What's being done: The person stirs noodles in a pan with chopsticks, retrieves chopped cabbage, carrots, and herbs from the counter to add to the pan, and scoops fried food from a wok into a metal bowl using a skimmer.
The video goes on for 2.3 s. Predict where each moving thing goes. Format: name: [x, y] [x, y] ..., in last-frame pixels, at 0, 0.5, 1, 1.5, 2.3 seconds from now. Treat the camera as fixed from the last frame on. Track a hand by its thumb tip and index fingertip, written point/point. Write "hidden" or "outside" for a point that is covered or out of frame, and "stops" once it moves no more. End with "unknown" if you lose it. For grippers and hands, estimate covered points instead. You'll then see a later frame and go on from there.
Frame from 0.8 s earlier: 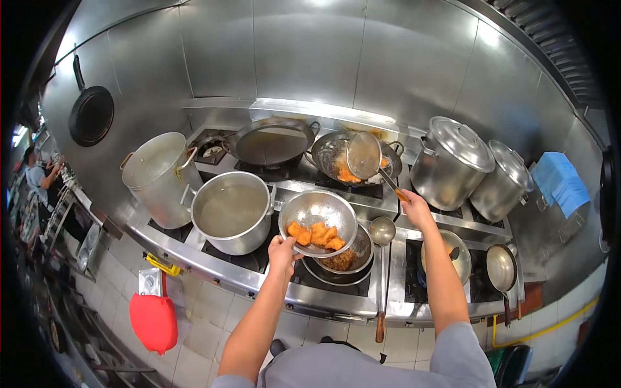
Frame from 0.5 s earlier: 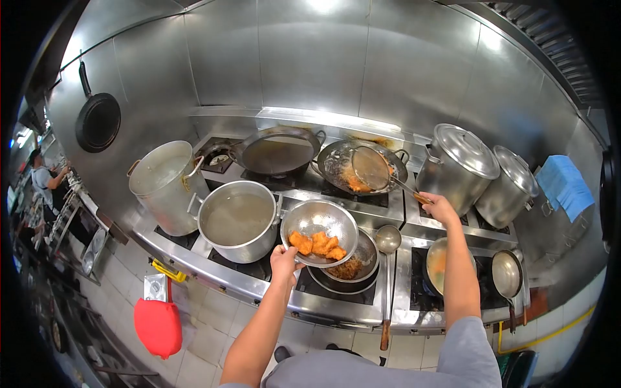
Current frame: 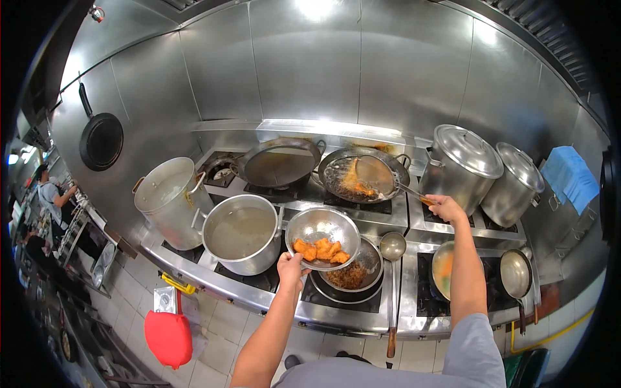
metal bowl with fried food: [323, 239] [326, 234] [323, 230] [331, 227] [333, 231]
mesh skimmer with wooden handle: [376, 177] [379, 174] [358, 176] [362, 182] [396, 173]
golden fried food piece: [364, 190] [361, 186] [341, 185] [340, 190] [334, 223]
left hand: [301, 252]/[299, 252] [306, 248]/[302, 249] [303, 243]/[300, 245] [312, 237]/[307, 239] [311, 243]/[308, 245]
right hand: [431, 208]/[427, 195] [427, 207]/[425, 198] [405, 206]/[402, 200] [424, 223]/[419, 217] [409, 199]/[408, 195]

